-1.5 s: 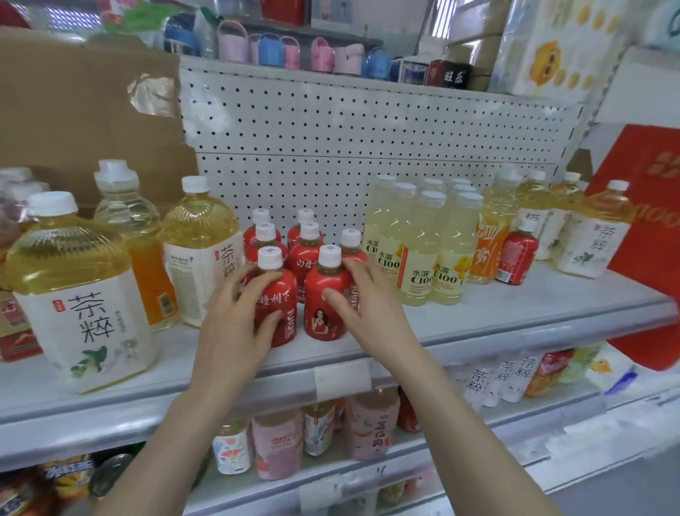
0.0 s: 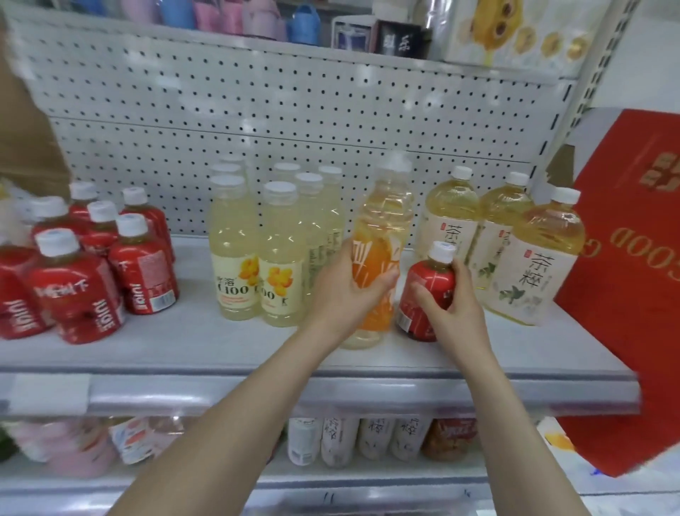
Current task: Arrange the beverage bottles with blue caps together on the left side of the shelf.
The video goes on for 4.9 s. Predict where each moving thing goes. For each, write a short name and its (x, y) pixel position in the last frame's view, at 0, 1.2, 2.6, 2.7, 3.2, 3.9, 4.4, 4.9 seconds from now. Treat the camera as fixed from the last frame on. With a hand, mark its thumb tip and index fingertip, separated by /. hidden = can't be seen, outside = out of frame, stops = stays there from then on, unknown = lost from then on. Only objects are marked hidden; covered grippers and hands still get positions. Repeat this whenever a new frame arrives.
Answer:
small red juice bottle: (427, 295) (163, 293) (163, 293) (163, 293) (163, 293) hidden hidden hidden
orange-label sports drink bottle: (376, 255) (16, 306) outside outside outside outside hidden outside
orange-label sports drink bottle: hidden (335, 227) (165, 326) (69, 349) outside outside outside outside
left hand: (401, 268)/(381, 243) (62, 325)/(62, 289) outside outside outside outside unknown
right hand: (414, 283)/(439, 253) (184, 273)/(213, 241) (84, 310)/(150, 271) outside/(48, 286) outside outside outside outside

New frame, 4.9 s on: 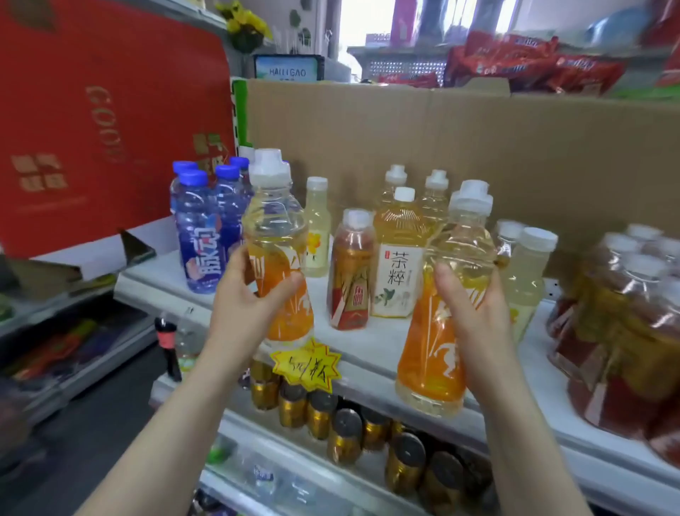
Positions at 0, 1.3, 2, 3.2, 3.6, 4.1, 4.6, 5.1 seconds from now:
orange-label sports drink bottle: (277, 253) (336, 236) stops
orange-label sports drink bottle: (448, 303) (421, 295) (452, 261) stops
gold and red energy drink bottle: (352, 271) (314, 265) (237, 251) (234, 255) (341, 324) outside hidden outside
pale yellow C100 bottle: (316, 228) (316, 228) (316, 228) (305, 261) (431, 379) outside hidden hidden
left hand: (308, 276)/(271, 245) (329, 280)/(313, 238) (256, 267)/(233, 224) (237, 258)/(243, 230) (355, 331)/(351, 287) outside unknown
right hand: (442, 261)/(461, 241) (363, 241)/(413, 219) (318, 221)/(348, 181) (292, 231)/(312, 221) (442, 331)/(451, 321) outside unknown

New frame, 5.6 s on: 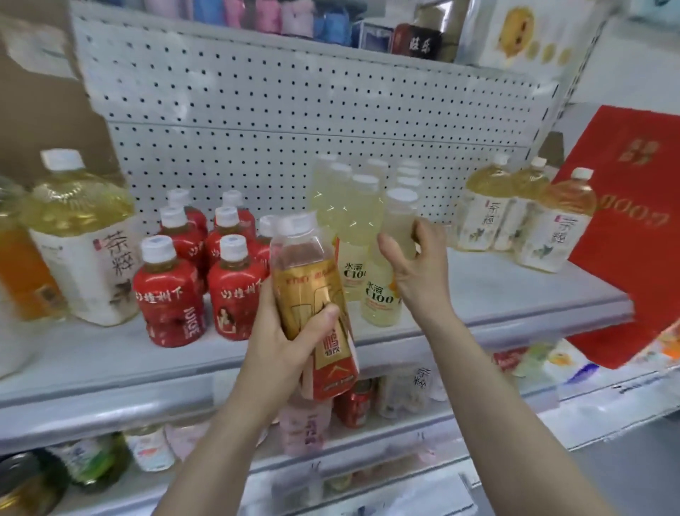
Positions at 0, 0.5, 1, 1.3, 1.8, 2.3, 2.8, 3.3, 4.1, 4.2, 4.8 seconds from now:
gold and red energy drink bottle: (314, 306) (358, 314) (331, 323) (209, 332) outside outside outside stops
large white-label tea bottle: (87, 243) (87, 243) (87, 243) (87, 243) (87, 243) (87, 243) (87, 243) (77, 246) (31, 252) (19, 262) (83, 388)
left hand: (338, 312)/(307, 265) (396, 324)/(358, 273) (368, 334)/(308, 275) (34, 385)/(14, 352) outside outside outside outside outside outside outside
right hand: (377, 235)/(396, 230) (410, 235)/(420, 219) (325, 291)/(321, 266) (167, 296)/(182, 264) outside outside outside (37, 244)/(119, 190) outside/(69, 201) outside/(57, 214) (24, 372)/(174, 315)

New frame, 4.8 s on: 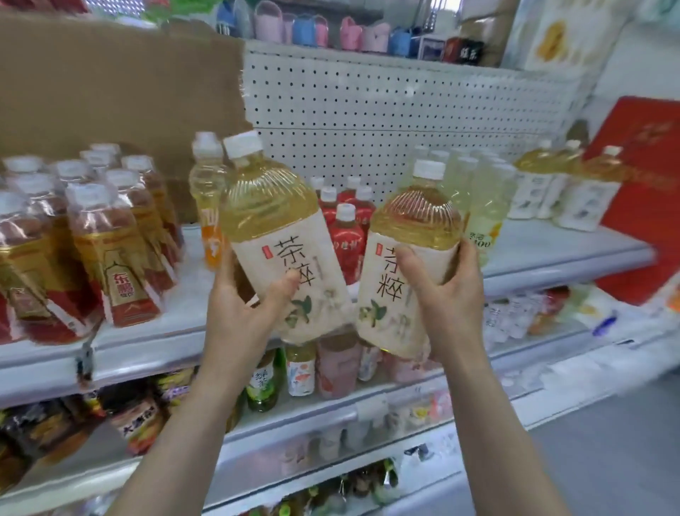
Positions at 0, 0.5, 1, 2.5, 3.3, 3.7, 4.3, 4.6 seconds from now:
large white-label tea bottle: (285, 243) (557, 301) (616, 240) (583, 184) (615, 189) hidden hidden hidden
large white-label tea bottle: (409, 263) (649, 319) outside (633, 192) (647, 199) hidden hidden hidden
left hand: (300, 279)/(269, 242) (559, 318)/(513, 281) (620, 252)/(566, 228) (567, 203)/(541, 178) (527, 276)/(513, 259) (406, 335)/(384, 314) (240, 315)/(217, 292) (161, 306)/(140, 282)
right hand: (398, 248)/(434, 229) (637, 301)/(670, 290) outside (622, 196)/(634, 164) (555, 258)/(537, 246) (437, 285)/(419, 268) (217, 194)/(238, 165) (188, 200)/(209, 177)

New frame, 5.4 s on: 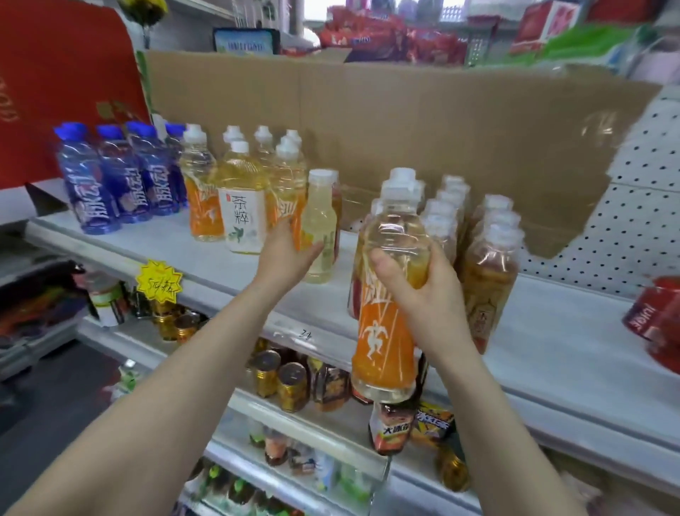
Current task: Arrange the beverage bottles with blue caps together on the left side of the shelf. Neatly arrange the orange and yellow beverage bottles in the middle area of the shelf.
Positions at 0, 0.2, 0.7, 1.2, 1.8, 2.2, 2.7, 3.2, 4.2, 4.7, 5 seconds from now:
orange-label sports drink bottle: (286, 191) (286, 191) (286, 191) (286, 191) (286, 191) (286, 191) (286, 191) (260, 193) (185, 153) stops
orange-label sports drink bottle: (390, 293) (355, 280) (226, 213) (183, 183) (195, 187) (168, 179) (184, 166) (151, 150) stops
pale yellow C100 bottle: (319, 227) (318, 225) (209, 215) (167, 197) stops
large white-label tea bottle: (243, 200) (243, 200) (243, 200) (243, 200) (242, 201) (198, 212) (189, 210) (198, 210) (237, 210) stops
gold and red energy drink bottle: hidden hidden (316, 196) (316, 196) (316, 196) (316, 196) (316, 196) (316, 196) (305, 224) (288, 213) (288, 260)
left hand: (324, 242)/(292, 216) (329, 237)/(308, 213) (227, 224)/(210, 199) (180, 207)/(161, 184) (247, 206)/(236, 192) (207, 220)/(177, 187) (199, 221)/(170, 190) (205, 230)/(184, 193) (238, 226)/(228, 197) (233, 220)/(231, 196) (223, 220)/(239, 200)
right hand: (376, 252)/(393, 232) (340, 249)/(362, 231) (240, 201)/(268, 187) (218, 180)/(252, 168) (239, 207)/(286, 178) (222, 200)/(256, 161) (230, 183)/(259, 157) (267, 184)/(301, 147) (293, 210)/(325, 206) (274, 197)/(311, 193) (282, 233)/(334, 226)

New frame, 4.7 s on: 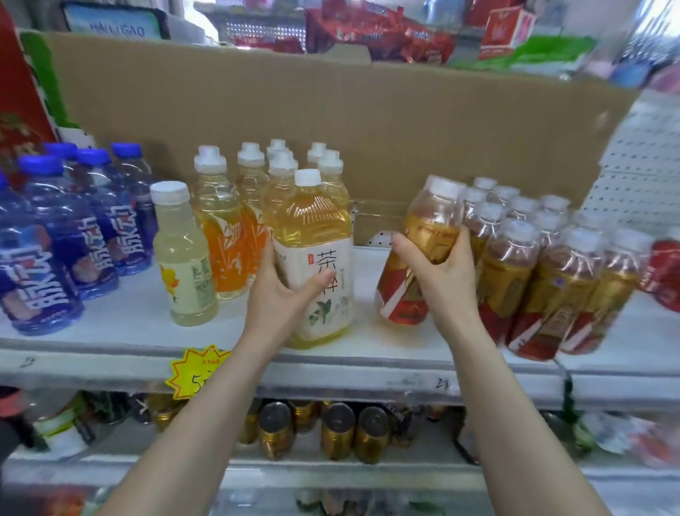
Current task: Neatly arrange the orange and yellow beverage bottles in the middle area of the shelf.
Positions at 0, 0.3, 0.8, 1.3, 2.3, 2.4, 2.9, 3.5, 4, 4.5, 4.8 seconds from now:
large white-label tea bottle: (313, 261) (379, 259) (664, 381) (648, 381) outside outside outside outside outside outside outside
gold and red energy drink bottle: (421, 252) (533, 321) outside outside outside outside hidden hidden hidden hidden hidden
left hand: (339, 272)/(294, 238) (399, 286)/(370, 249) outside/(673, 362) outside/(656, 362) outside outside outside outside outside outside outside
right hand: (394, 236)/(426, 222) (498, 288)/(548, 266) outside outside outside outside outside outside outside outside outside

